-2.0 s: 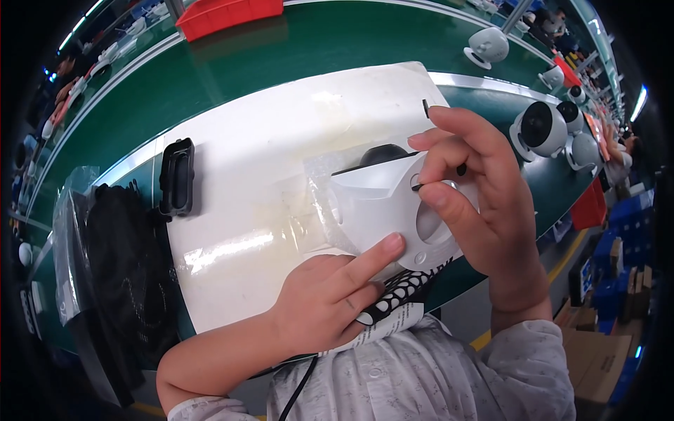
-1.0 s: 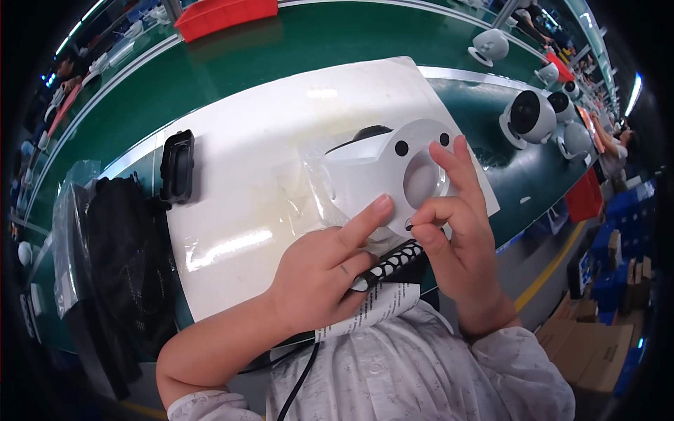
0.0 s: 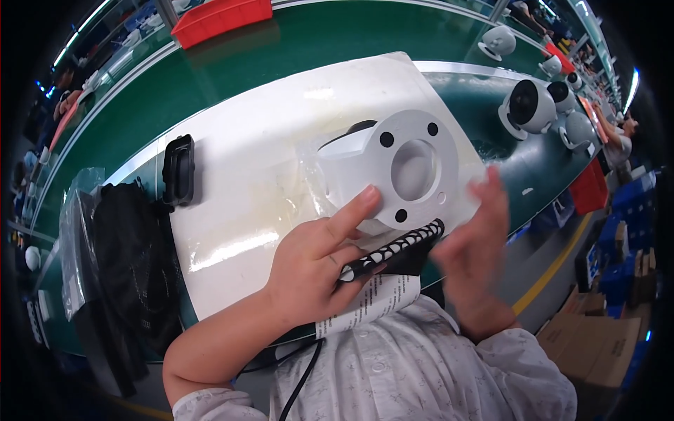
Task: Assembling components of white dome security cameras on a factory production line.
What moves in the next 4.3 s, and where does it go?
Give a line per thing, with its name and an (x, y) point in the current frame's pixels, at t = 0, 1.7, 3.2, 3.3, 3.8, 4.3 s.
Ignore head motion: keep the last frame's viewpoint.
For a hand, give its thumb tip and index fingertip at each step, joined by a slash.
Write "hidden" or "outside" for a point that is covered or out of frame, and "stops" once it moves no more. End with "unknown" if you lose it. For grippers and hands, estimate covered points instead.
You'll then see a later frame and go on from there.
white dome camera: (388, 171) (425, 8) stops
white dome camera: (529, 107) (529, 107) (383, 164) (390, 162) stops
black sheet of adhesive rubber pads: (394, 254) (389, 250) (390, 265) (392, 265) (386, 258) (373, 262)
left hand: (366, 265)/(359, 255) (367, 265)/(366, 248) (367, 282)/(365, 261) (367, 279)/(363, 262) (360, 274)/(351, 259) (364, 276)/(354, 270)
right hand: (429, 244)/(439, 242) (360, 90)/(365, 67) (421, 120)/(411, 96) (475, 162)/(468, 135) (412, 257)/(430, 223) (400, 267)/(408, 257)

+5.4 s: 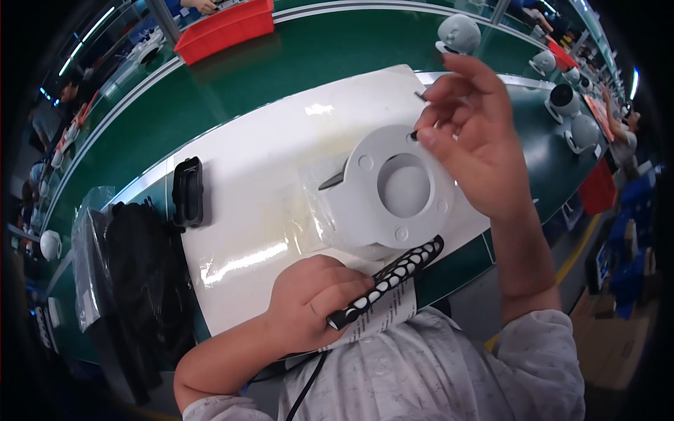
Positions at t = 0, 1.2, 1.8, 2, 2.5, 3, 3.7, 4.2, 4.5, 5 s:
white dome camera: (390, 192) (377, 199) (373, 198) (378, 193) (385, 189) (385, 192) (388, 188) (387, 188) (389, 177) (335, 36)
black sheet of adhesive rubber pads: (388, 281) (378, 283) (382, 280) (383, 279) (381, 274) (385, 272) (389, 269) (387, 267) (389, 265) (391, 270)
small black rubber pad: (414, 136) (413, 139) (413, 139) (413, 139) (413, 139) (413, 139) (413, 139) (413, 139) (394, 119) hidden
small black rubber pad: (420, 96) (373, 170) (372, 159) (372, 159) (372, 159) (372, 159) (372, 159) (372, 159) (355, 156) hidden
small black rubber pad: hidden (357, 103) (367, 109) (405, 181) (407, 231) (407, 229) (405, 229) (405, 229) (412, 214) hidden
left hand: (355, 296)/(368, 285) (350, 288)/(364, 273) (353, 289)/(365, 272) (352, 290)/(363, 273) (354, 286)/(363, 267) (358, 284)/(363, 267) (353, 285)/(360, 269) (352, 283)/(359, 267) (354, 286)/(360, 268) (360, 286)/(367, 267)
right hand: (429, 131)/(441, 59) (392, 167)/(364, 100) (402, 191)/(370, 133) (417, 204)/(408, 183) (422, 248)/(422, 232) (407, 266)/(412, 228) (453, 198)/(456, 195) (436, 251)/(450, 205) (447, 168)/(427, 158) (334, 76)/(333, 72)

